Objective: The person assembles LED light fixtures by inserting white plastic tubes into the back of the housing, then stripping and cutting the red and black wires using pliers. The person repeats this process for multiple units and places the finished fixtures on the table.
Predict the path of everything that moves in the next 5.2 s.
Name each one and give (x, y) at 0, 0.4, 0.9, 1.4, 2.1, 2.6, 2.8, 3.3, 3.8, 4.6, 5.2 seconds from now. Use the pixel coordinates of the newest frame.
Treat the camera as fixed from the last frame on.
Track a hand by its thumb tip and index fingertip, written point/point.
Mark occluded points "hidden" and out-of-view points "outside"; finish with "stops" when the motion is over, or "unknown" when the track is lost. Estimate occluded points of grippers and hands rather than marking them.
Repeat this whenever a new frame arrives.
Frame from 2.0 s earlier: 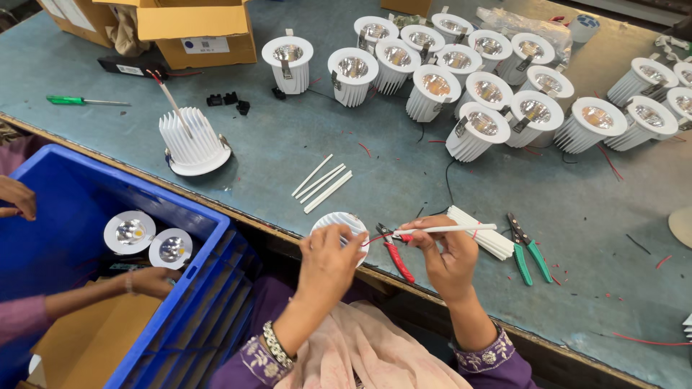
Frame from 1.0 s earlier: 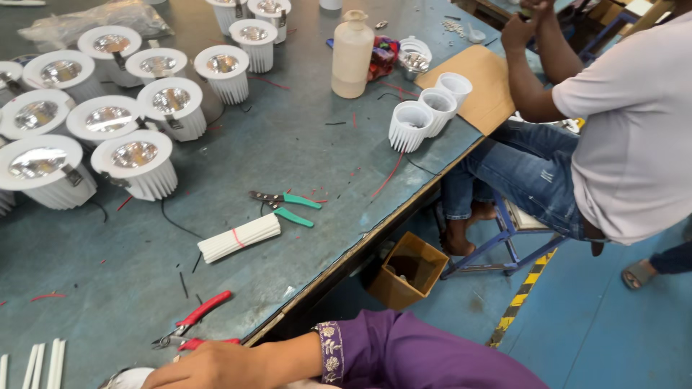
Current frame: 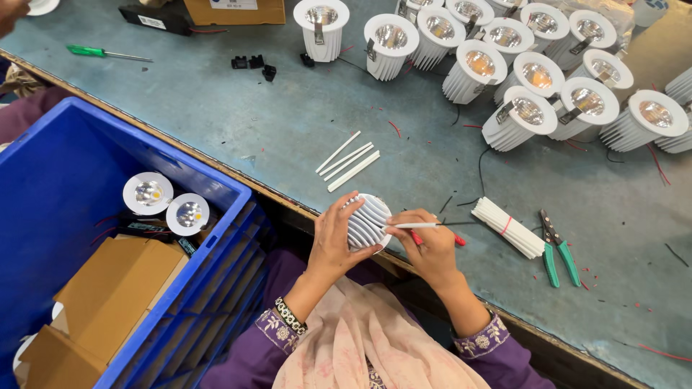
white finned LED light fixture: (365, 223) (370, 224) (370, 225) (375, 224) (368, 222) (370, 222) (366, 222) (366, 221) (366, 222) (382, 220) (374, 227)
red-handled wire cutters: (438, 236) (438, 236) (438, 236) (438, 236) (422, 233) (452, 231) (458, 249) (472, 252) (479, 259) (537, 251) (537, 251)
green-handled wire strippers: (556, 249) (556, 249) (556, 249) (556, 249) (556, 249) (556, 249) (556, 249) (556, 249) (556, 249) (552, 235) (551, 246)
left hand: (380, 248)/(359, 201) (382, 250)/(363, 202) (383, 250)/(364, 203) (388, 256)/(366, 202) (413, 209)/(417, 197) (428, 219)/(428, 208) (433, 224)/(434, 214) (440, 229)/(447, 218) (442, 235)/(450, 224) (428, 225)/(430, 215) (423, 214)/(428, 207)
right hand: (390, 229)/(393, 223) (400, 239)/(406, 219) (391, 231)/(397, 225) (386, 227)/(391, 226) (411, 252)/(434, 222) (443, 250)/(465, 213) (440, 247)/(458, 215) (449, 254)/(465, 223) (456, 253)/(462, 235) (541, 237)/(566, 225) (558, 262)/(576, 251)

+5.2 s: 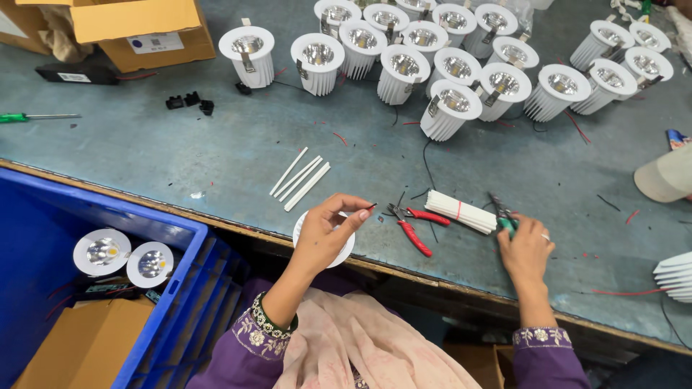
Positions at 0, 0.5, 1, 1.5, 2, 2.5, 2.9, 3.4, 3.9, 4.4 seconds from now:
green-handled wire strippers: (503, 218) (505, 210) (409, 216) (405, 217) (404, 218) (405, 223) (403, 219) (401, 210) (383, 205) (384, 205)
left hand: (365, 213)/(369, 206) (369, 214)/(363, 208) (369, 219)/(367, 212) (369, 220)/(370, 213) (370, 220)/(372, 214) (368, 215)/(371, 212) (366, 205)/(368, 203) (351, 205)/(354, 199) (350, 211)/(356, 209) (352, 212)/(358, 209)
right hand: (506, 231)/(518, 218) (509, 224)/(488, 236) (412, 223)/(405, 208) (411, 227)/(402, 207) (408, 228)/(401, 213) (383, 239)/(406, 227) (427, 212)/(411, 231) (394, 217)/(387, 204) (394, 218)/(373, 202) (398, 218)/(375, 195)

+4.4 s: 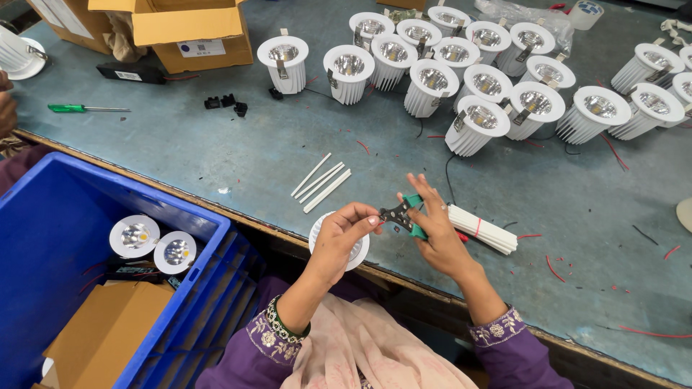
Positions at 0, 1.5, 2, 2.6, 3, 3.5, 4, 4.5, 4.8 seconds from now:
white finned LED light fixture: (338, 240) (342, 238) (331, 230) (171, 143) (166, 138) stops
white finned LED light fixture: (348, 73) (348, 73) (348, 73) (348, 73) (348, 73) (357, 56) (369, 150) (356, 219) (356, 219)
white plastic tube: hidden (363, 231) (251, 157) (152, 92) (133, 84) stops
green-handled wire strippers: (405, 216) (537, 231) (550, 262) (549, 263) (556, 257) (552, 261) (551, 247) (554, 254) (572, 259)
left hand: (374, 220)/(379, 218) (362, 273)/(326, 203) (337, 244)/(303, 203) (189, 132)/(125, 116) (301, 124)/(292, 99) (353, 68)/(350, 62) (340, 140)/(347, 148) (325, 207)/(325, 200) (306, 195)/(304, 189)
right hand: (418, 231)/(397, 206) (522, 238)/(514, 246) (543, 265)/(530, 271) (545, 264)/(529, 276) (550, 263)/(533, 275) (546, 268)/(533, 273) (544, 258)/(529, 267) (543, 259)/(531, 262) (556, 263)/(561, 274)

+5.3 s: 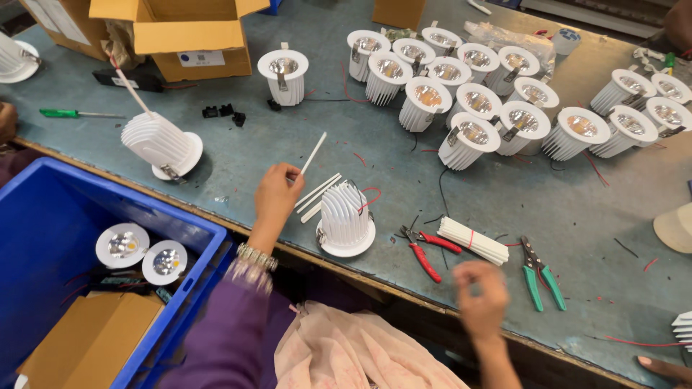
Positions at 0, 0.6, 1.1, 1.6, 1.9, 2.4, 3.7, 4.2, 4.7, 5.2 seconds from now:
white plastic tube: (310, 158) (426, 253) (441, 253) (459, 207) (466, 198) (458, 195) (461, 221) (444, 201) (393, 200) (387, 199)
left hand: (302, 178)/(297, 176) (356, 232)/(342, 211) (373, 210)/(365, 203) (374, 207)/(383, 196) (379, 226)/(392, 215) (385, 238)/(393, 230) (392, 227)/(399, 214) (372, 229)/(371, 205) (366, 212)/(361, 198) (348, 237)/(342, 190)
right hand: (459, 272)/(462, 271) (421, 253)/(415, 254) (444, 251)/(431, 250) (447, 209)/(442, 201) (467, 201)/(451, 200) (463, 198)/(446, 198) (429, 218)/(429, 213) (409, 199)/(416, 195) (377, 203)/(382, 196) (364, 205)/(366, 198)

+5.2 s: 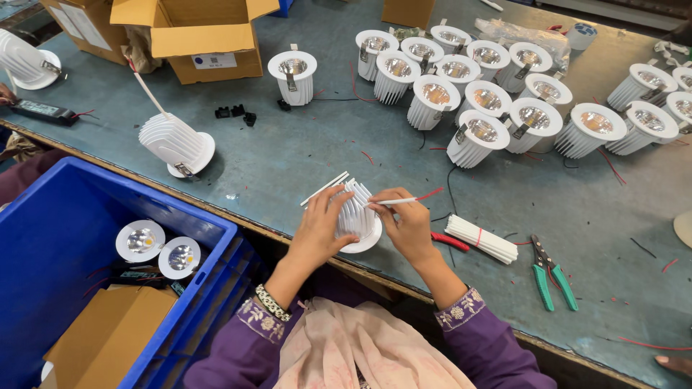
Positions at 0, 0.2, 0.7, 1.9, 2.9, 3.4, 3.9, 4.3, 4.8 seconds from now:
white plastic tube: (395, 201) (379, 193) (380, 186) hidden hidden hidden hidden hidden hidden
red-handled wire cutters: (447, 240) (447, 240) (447, 240) (431, 249) (427, 252) (426, 254) (432, 256) (429, 256) (434, 257)
left hand: (355, 238)/(350, 191) (354, 239)/(351, 194) (356, 240)/(352, 194) (395, 220)/(404, 209) (403, 234)/(408, 226) stops
right hand: (371, 206)/(373, 199) (359, 208)/(370, 201) (368, 200)/(369, 199) (416, 270)/(434, 240) (422, 267)/(429, 236) (425, 271)/(429, 240) (423, 269)/(428, 246) (419, 270)/(423, 241) (421, 265)/(421, 245)

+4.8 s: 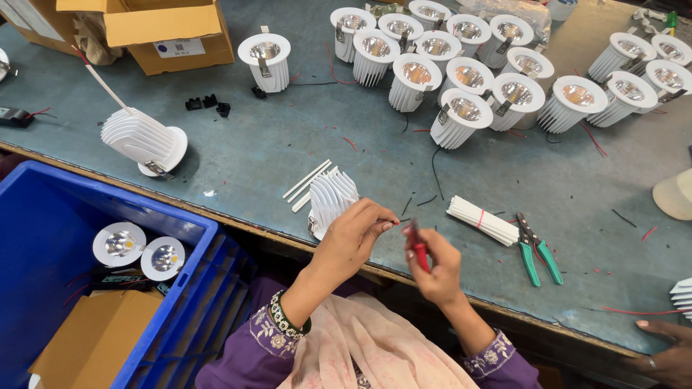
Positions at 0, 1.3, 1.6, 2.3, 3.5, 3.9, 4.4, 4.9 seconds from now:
white finned LED light fixture: (334, 202) (335, 200) (332, 200) (332, 199) (331, 201) (340, 221) stops
green-handled wire strippers: (534, 249) (502, 219) (407, 219) (408, 218) (415, 221) (406, 217) (419, 218) (408, 211)
left hand: (388, 226)/(393, 218) (381, 220)/(384, 219) (376, 218)/(378, 214) (376, 219)/(380, 216) (379, 212)/(385, 211) (382, 201)/(387, 199) (375, 207)/(380, 205) (378, 221)/(383, 221)
right hand: (409, 250)/(408, 230) (490, 230)/(477, 233) (409, 229)/(402, 212) (407, 226)/(409, 217) (404, 231)/(416, 225) (409, 226)/(394, 226) (412, 222)/(412, 206) (418, 219)/(404, 203)

